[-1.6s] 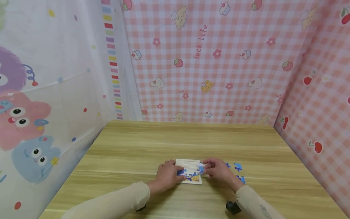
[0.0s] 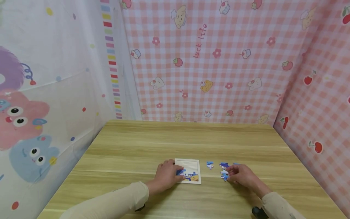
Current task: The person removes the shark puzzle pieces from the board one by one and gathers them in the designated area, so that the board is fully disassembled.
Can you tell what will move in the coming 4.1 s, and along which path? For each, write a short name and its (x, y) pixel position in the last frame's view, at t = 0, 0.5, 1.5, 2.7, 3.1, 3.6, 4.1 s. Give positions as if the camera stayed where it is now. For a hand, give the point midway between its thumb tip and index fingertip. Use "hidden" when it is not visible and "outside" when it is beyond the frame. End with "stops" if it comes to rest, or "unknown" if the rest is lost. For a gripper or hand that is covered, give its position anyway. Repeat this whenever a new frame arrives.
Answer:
blue and red puzzle piece: (180, 172) (180, 172) (180, 172) (181, 171) (181, 171) (182, 170) (191, 171)
left hand: (183, 170) (182, 170) (176, 168) stops
right hand: (224, 172) (220, 168) (183, 165) (180, 167) (180, 168) (181, 167) (190, 165)

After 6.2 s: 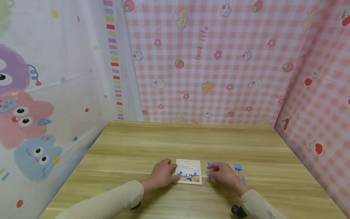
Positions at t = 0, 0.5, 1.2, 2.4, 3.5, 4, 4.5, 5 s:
yellow fish corner puzzle piece: (196, 178) (196, 178) (196, 178) (200, 177) (242, 191) stops
left hand: (178, 168) (184, 171) (186, 174) (186, 174) (186, 175) (186, 175) (186, 174) (183, 173)
right hand: (205, 169) (194, 172) (193, 174) (198, 173) (238, 186) (240, 189) (240, 189) (224, 179)

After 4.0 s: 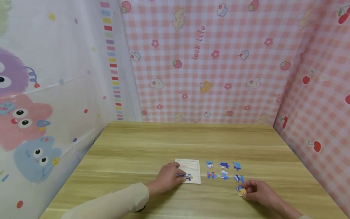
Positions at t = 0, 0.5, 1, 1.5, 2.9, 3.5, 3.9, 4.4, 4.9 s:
dark blue and yellow edge puzzle piece: (188, 177) (188, 177) (188, 177) (188, 177) (187, 177) (201, 180) (214, 185) (223, 186) (224, 186)
left hand: (185, 174) (184, 174) (182, 172) (178, 169) stops
right hand: (238, 187) (238, 187) (222, 178) (190, 172) (187, 172) (201, 177) (214, 181) (222, 183) (224, 182)

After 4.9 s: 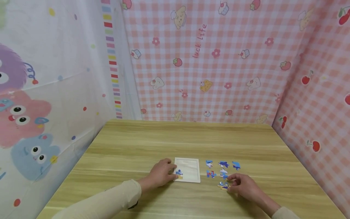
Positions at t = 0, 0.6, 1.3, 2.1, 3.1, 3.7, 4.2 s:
blue and yellow corner puzzle piece: (179, 174) (179, 174) (179, 174) (179, 174) (184, 173) (194, 177) (206, 182)
right hand: (224, 181) (208, 176) (187, 171) (180, 173) (184, 170) (193, 173) (204, 178)

